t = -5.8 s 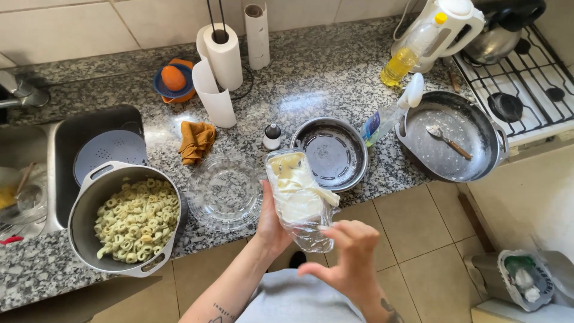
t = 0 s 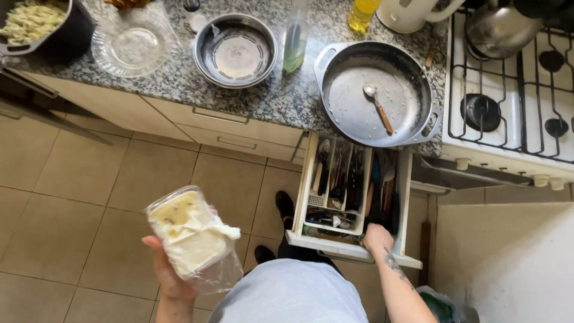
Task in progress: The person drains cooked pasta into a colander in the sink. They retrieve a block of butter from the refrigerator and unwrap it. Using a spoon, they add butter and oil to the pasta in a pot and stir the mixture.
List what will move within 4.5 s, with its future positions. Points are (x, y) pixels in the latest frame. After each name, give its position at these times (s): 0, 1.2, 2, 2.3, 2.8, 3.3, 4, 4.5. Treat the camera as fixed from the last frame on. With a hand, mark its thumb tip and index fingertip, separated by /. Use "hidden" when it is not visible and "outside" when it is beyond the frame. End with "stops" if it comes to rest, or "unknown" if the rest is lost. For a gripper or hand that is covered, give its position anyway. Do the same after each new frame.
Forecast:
butter block in clear plastic wrap: (189, 235) (152, 245) (153, 249) (158, 229) (184, 114) (183, 73) stops
white cutlery drawer: (354, 202) (349, 186) stops
all-metal spoon: hidden hidden hidden hidden (282, 140) (241, 111) (66, 10) (72, 28)
small green seasoning packet: hidden hidden hidden hidden (310, 158) (252, 152) (130, 54) (106, 57)
left hand: (148, 234)/(196, 200) (112, 245)/(155, 221) (105, 258)/(153, 221) (106, 241)/(157, 207) (142, 110)/(176, 106) (136, 83)/(144, 89) (83, 38)/(74, 42) (76, 48)/(70, 41)
right hand: (368, 242)/(369, 238) (321, 172)/(320, 174) (326, 182)/(319, 184) (326, 172)/(320, 172) (312, 137)/(314, 139) (247, 131)/(248, 125) (120, 63)/(129, 49) (123, 78)/(124, 59)

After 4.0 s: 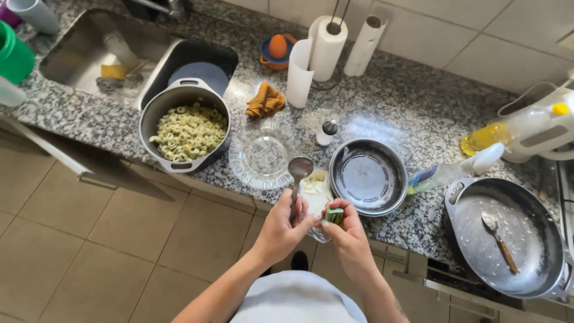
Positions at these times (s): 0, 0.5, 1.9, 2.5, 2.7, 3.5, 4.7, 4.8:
all-metal spoon: (297, 182) (311, 208) (198, 167) (81, 117) (76, 105) (128, 125) (217, 203) (217, 207)
small green seasoning packet: (334, 215) (324, 227) (221, 179) (76, 117) (82, 115) (131, 137) (216, 210) (216, 212)
left hand: (313, 212)/(300, 213) (312, 227)/(308, 220) (208, 175)/(205, 174) (81, 129)/(75, 125) (75, 118)/(65, 116) (122, 135)/(122, 130) (206, 205)/(208, 200) (205, 206)/(207, 203)
right hand: (325, 224)/(331, 208) (320, 234)/(327, 220) (223, 190)/(221, 183) (63, 111)/(59, 106) (84, 121)/(88, 116) (134, 138)/(136, 140) (219, 213)/(228, 205) (219, 214)/(228, 206)

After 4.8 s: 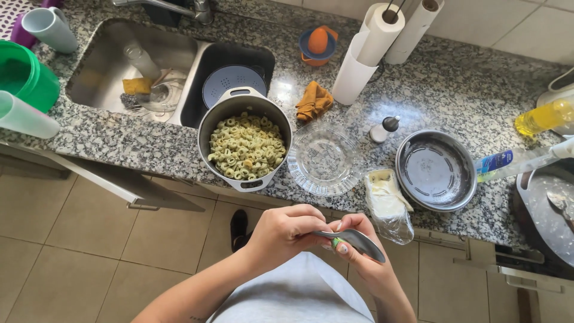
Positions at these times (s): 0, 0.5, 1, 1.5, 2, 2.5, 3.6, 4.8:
all-metal spoon: (343, 238) (351, 233) (354, 215) (352, 239) (354, 204) (327, 170) hidden (204, 81)
small green seasoning packet: (337, 242) (340, 245) (335, 222) (341, 213) (338, 203) (340, 195) (343, 181) (232, 125)
left hand: (329, 239)/(328, 234) (329, 244)/(335, 234) (326, 219)/(333, 213) (334, 215)/(338, 214) (330, 199)/(335, 198) (342, 198)/(333, 189) (331, 181)/(328, 180) (219, 104)/(222, 96)
right hand: (340, 244)/(340, 231) (339, 247)/(335, 236) (345, 222)/(337, 206) (353, 198)/(340, 199) (350, 195)/(341, 191) (353, 188)/(344, 186) (333, 192)/(335, 168) (223, 126)/(238, 106)

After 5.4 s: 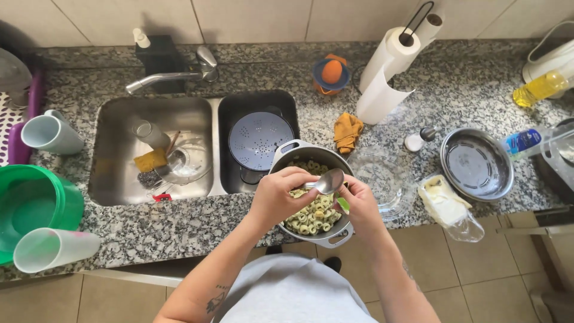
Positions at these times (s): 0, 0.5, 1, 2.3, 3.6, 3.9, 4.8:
all-metal spoon: (319, 184) (296, 161) (316, 173) (285, 142) (302, 169) (315, 174) (306, 173)
small green seasoning packet: (342, 201) (341, 197) (339, 196) (324, 189) (327, 185) hidden hidden
left hand: (316, 188)/(319, 178) (304, 179)/(304, 178) (317, 184)/(317, 175) (288, 160)/(298, 165) (318, 186)/(317, 177) (314, 187)/(313, 184) (309, 186)/(308, 182)
right hand: (332, 176)/(327, 185) (319, 196)/(327, 170) (318, 198)/(322, 180) (327, 194)/(323, 191) (324, 184)/(327, 183) (325, 192)/(329, 189) (331, 190)/(334, 188)

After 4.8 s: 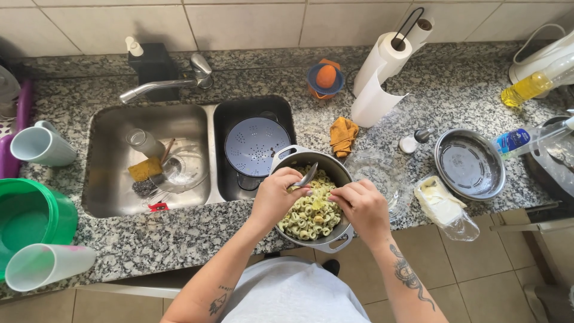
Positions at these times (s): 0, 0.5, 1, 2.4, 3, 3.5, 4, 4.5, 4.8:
all-metal spoon: (305, 179) (299, 177) (298, 176) (382, 135) (387, 125) (379, 131) stops
small green seasoning packet: hidden hidden (344, 214) (411, 161) (406, 155) stops
plastic bottle of yellow oil: (535, 84) (535, 84) (535, 84) (535, 84) (535, 84) (508, 111) (467, 152) (399, 220) (415, 202)
yellow bottle cap: hidden hidden outside outside outside (532, 84) (446, 130) (338, 188) (287, 201)
left hand: (308, 191)/(307, 187) (300, 186)/(303, 184) (306, 188)/(302, 189) (390, 145)/(382, 145) (392, 133)/(388, 114) (438, 141)/(430, 144) (372, 180)/(363, 182) (352, 198)/(343, 183) (301, 207)/(296, 203)
right hand: (331, 195)/(333, 193) (334, 194)/(335, 193) (351, 185)/(348, 188) (466, 140)/(463, 130) outside unknown

